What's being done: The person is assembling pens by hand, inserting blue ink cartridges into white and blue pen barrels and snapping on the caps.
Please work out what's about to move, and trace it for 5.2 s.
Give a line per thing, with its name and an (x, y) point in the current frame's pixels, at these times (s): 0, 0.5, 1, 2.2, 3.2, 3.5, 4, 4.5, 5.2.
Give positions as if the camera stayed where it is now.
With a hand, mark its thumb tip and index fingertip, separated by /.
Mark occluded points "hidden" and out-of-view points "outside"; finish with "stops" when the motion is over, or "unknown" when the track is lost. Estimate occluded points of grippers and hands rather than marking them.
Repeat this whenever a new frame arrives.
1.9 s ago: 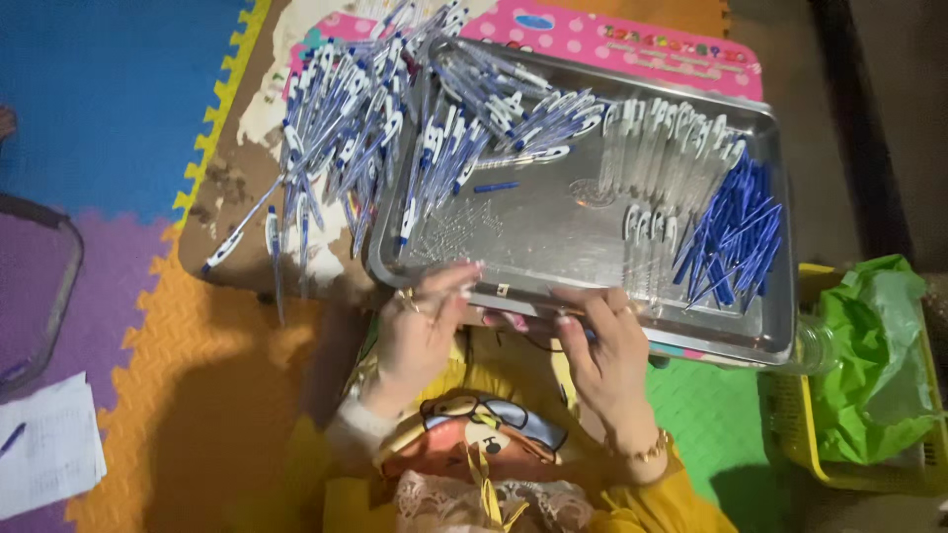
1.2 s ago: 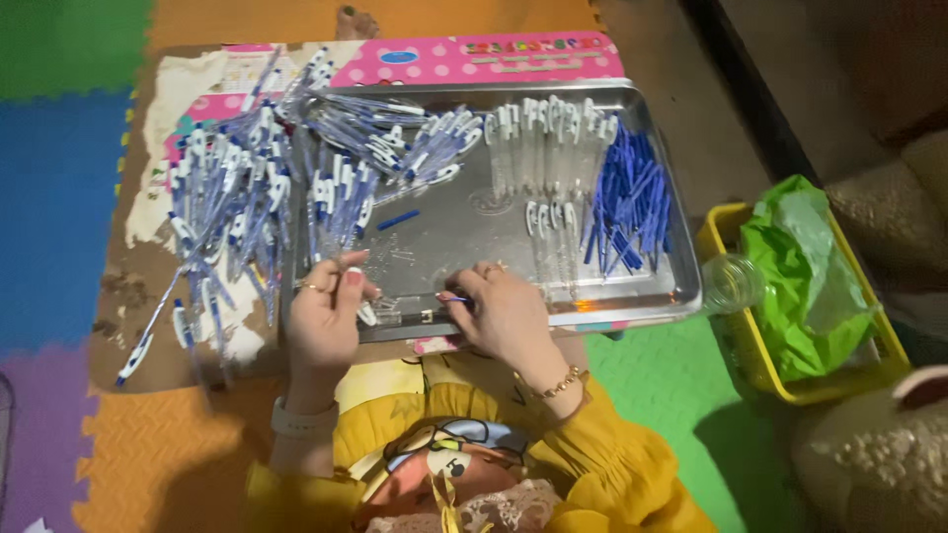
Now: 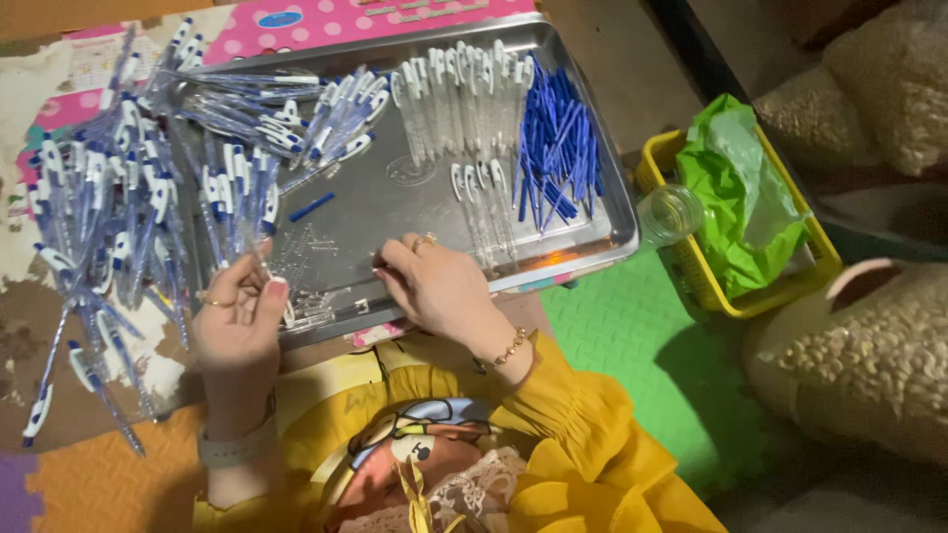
clear pen barrel with white clip: (271, 281) (244, 274) (281, 299) (352, 247) (483, 202) hidden hidden hidden hidden
thin blue plastic stick: hidden hidden hidden (427, 261) hidden hidden (341, 264) (338, 246) (332, 260)
left hand: (281, 288)/(262, 259) (251, 279)/(237, 238) (277, 277)/(249, 246) (333, 246)/(327, 233) (305, 298)/(309, 294) (264, 282)/(265, 276) (252, 182)/(248, 155) (288, 305)/(291, 258) (300, 305)/(310, 274)
right hand: (379, 273)/(395, 271) (391, 281)/(393, 268) (387, 284)/(376, 257) (395, 269)/(398, 255) (463, 159)/(474, 148) (384, 234)/(391, 202) (350, 270)/(341, 263) (346, 253)/(337, 242) (337, 264)/(329, 251)

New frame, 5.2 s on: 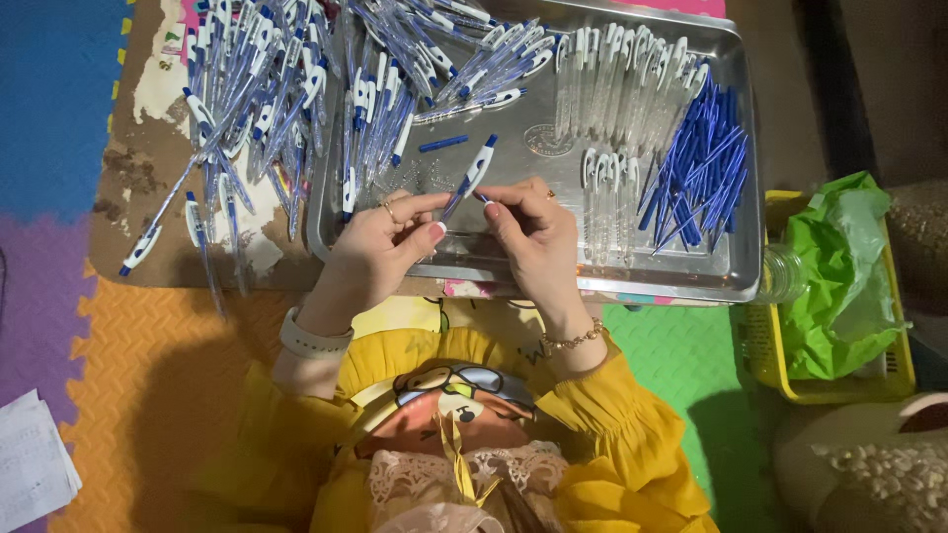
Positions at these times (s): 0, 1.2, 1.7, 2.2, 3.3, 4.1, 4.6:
clear pen with white clip: (464, 187) (468, 198) (474, 216) (412, 239) (352, 206) (410, 214) (583, 202)
blue pen insert: hidden hidden hidden (531, 187) (471, 226) (581, 208) (720, 213)
left hand: (438, 231)/(452, 205) (447, 238)/(457, 215) (447, 243)/(464, 216) (375, 246)/(406, 234) (321, 204)/(311, 163) (374, 227)/(380, 220) (578, 251)/(566, 245)
right hand: (487, 204)/(482, 189) (486, 203)/(483, 194) (518, 178)/(498, 169) (568, 165)/(536, 172) (451, 233)/(471, 244) (588, 210)/(587, 200) (705, 219)/(712, 213)

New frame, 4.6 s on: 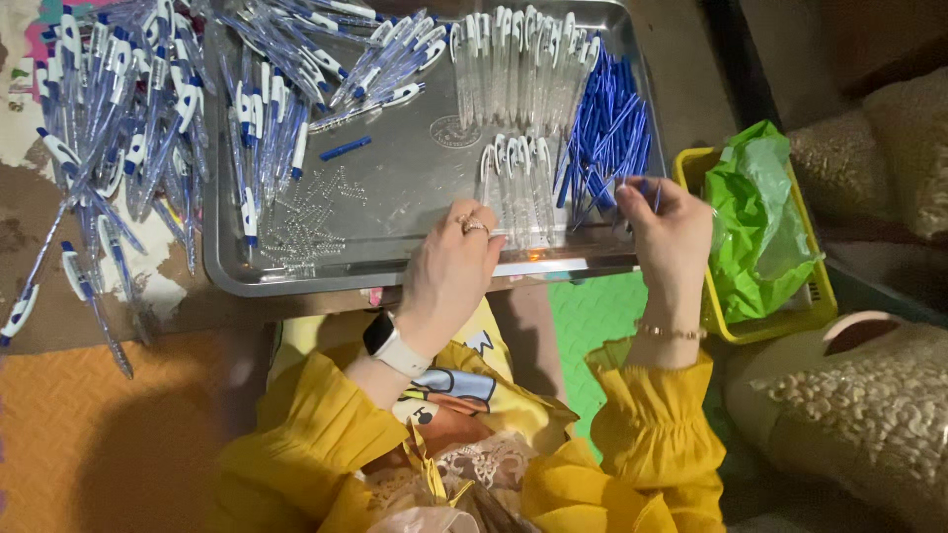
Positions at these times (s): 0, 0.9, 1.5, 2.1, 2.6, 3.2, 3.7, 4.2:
clear pen with white clip: hidden hidden hidden (254, 194) (372, 235) (368, 213) (375, 227) (374, 218)
thin blue plastic stick: hidden hidden hidden (426, 227) (409, 219) (386, 210) (389, 219) hidden
blue pen insert: (345, 148) (493, 168) (581, 179) hidden hidden hidden hidden hidden
left hand: (500, 243)/(487, 238) (370, 147)/(371, 159) (334, 201)/(330, 195) (245, 213)/(251, 179) (348, 248)/(356, 235) (370, 232)/(377, 215) (371, 242)/(373, 218) (373, 240)/(374, 219)
right hand: (616, 192)/(621, 186) (467, 218)/(464, 195) (589, 167)/(590, 172) (398, 230)/(391, 178) (399, 235)/(396, 219) (397, 215)/(389, 204) stops

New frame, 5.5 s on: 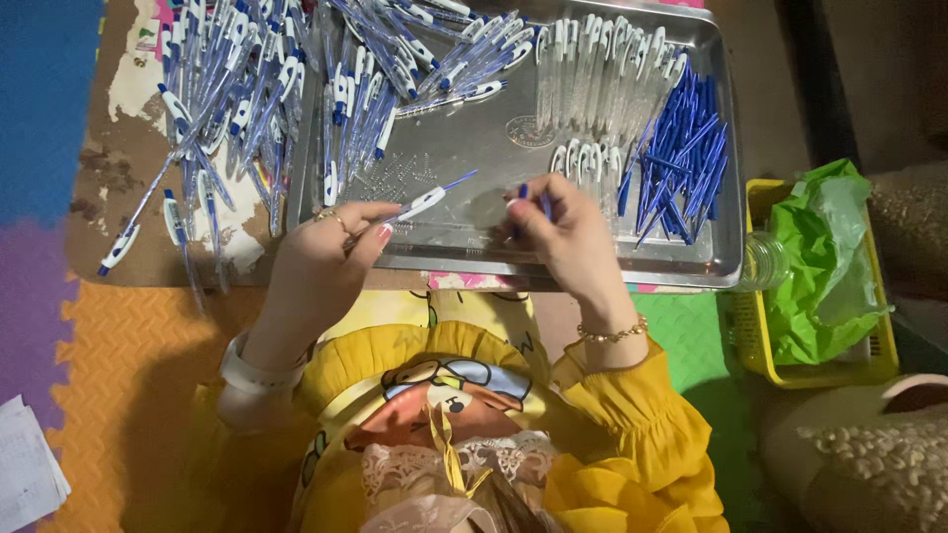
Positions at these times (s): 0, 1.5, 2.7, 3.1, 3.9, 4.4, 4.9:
clear pen with white clip: (388, 221) (353, 202) (543, 200) (556, 180) (536, 195) hidden hidden
clear pen with white clip: hidden hidden hidden hidden (408, 135) (452, 221) (446, 195)
thin blue plastic stick: hidden hidden hidden hidden hidden (543, 193) (512, 199)
blue pen insert: (520, 204) (537, 219) (691, 178) hidden hidden hidden hidden
left hand: (380, 232)/(391, 218) (365, 183)/(310, 245) (545, 236)/(550, 185) (577, 222)/(573, 191) (372, 154)/(384, 134) (435, 190)/(419, 132) (448, 202)/(434, 160)
right hand: (508, 210)/(515, 205) (521, 210)/(531, 219) (684, 175)/(687, 169) (614, 211)/(623, 195) (638, 216)/(632, 208) (547, 204)/(537, 194) (461, 236)/(457, 222)

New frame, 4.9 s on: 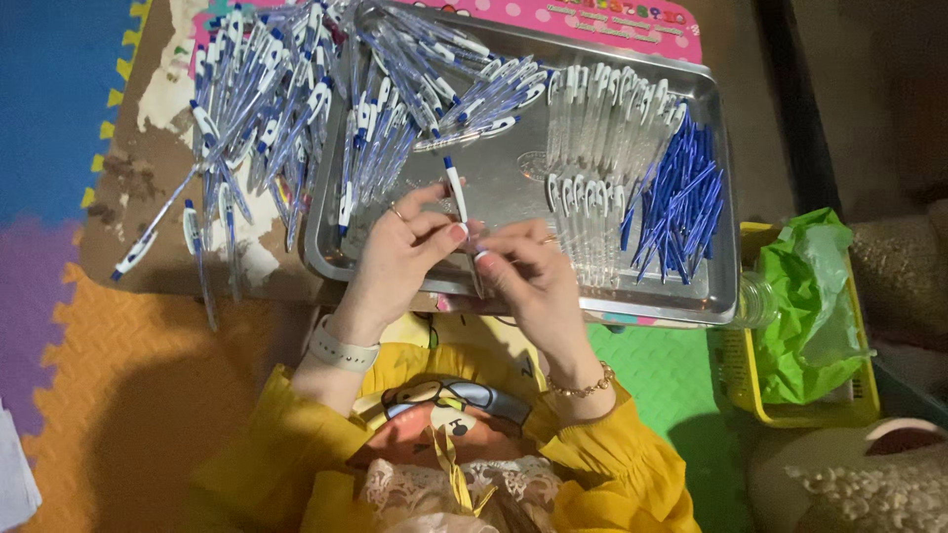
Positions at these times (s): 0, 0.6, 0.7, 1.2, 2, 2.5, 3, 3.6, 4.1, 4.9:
clear pen with white clip: (464, 222) (469, 238) (470, 240) (470, 247) (471, 239) (417, 257) (417, 251) (388, 223) (512, 231) (563, 222)
thin blue plastic stick: (525, 230) (486, 235) (485, 236) (510, 233) (552, 229) (609, 212) (534, 214) (577, 220) (755, 237) hidden
blue pen insert: hidden hidden hidden hidden hidden (540, 203) (490, 223) (532, 218) (717, 218) hidden
left hand: (466, 229)/(453, 189) (472, 250)/(471, 209) (470, 251)/(469, 213) (470, 258)/(475, 220) (471, 257)/(484, 218) (412, 270)/(432, 247) (418, 249)/(434, 238) (396, 210)/(345, 243) (488, 229)/(501, 205) (523, 185)/(528, 174)
right hand: (477, 262)/(474, 248) (487, 237)/(484, 223) (487, 236)/(484, 224) (490, 240)/(487, 234) (510, 222)/(504, 201) (585, 185)/(562, 184) (485, 208)/(489, 223) (536, 207)/(534, 218) (713, 215)/(712, 217) (664, 238)/(666, 221)

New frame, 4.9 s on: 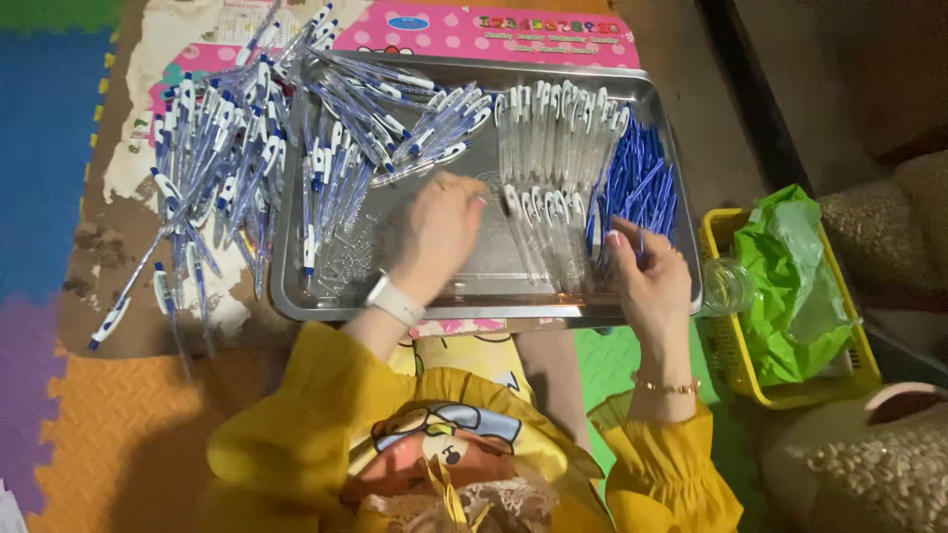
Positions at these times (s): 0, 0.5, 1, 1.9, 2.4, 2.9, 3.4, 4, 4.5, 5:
clear pen with white clip: (419, 166) (420, 169) (415, 214) (421, 234) (424, 235) (397, 266) (411, 260) (404, 247) stops
thin blue plastic stick: hidden hidden (474, 226) (438, 229) (441, 230) (461, 221) (470, 221) (415, 246) stops
left hand: (479, 204)/(483, 192) (407, 166)/(413, 156) (406, 241)/(394, 183) (418, 264)/(419, 227) (417, 268)/(417, 229) (399, 283)/(402, 256) (388, 279)/(405, 257) (387, 273)/(397, 255) (389, 275)/(397, 254) (393, 280)/(393, 250)
right hand: (615, 237)/(616, 220) (579, 237)/(572, 223) (484, 238)/(472, 222) (440, 234)/(436, 224) (441, 232)/(436, 226) (444, 223)/(428, 217) (450, 220)/(436, 216) (424, 255)/(421, 235) (422, 255)/(416, 239) (419, 253)/(416, 245)

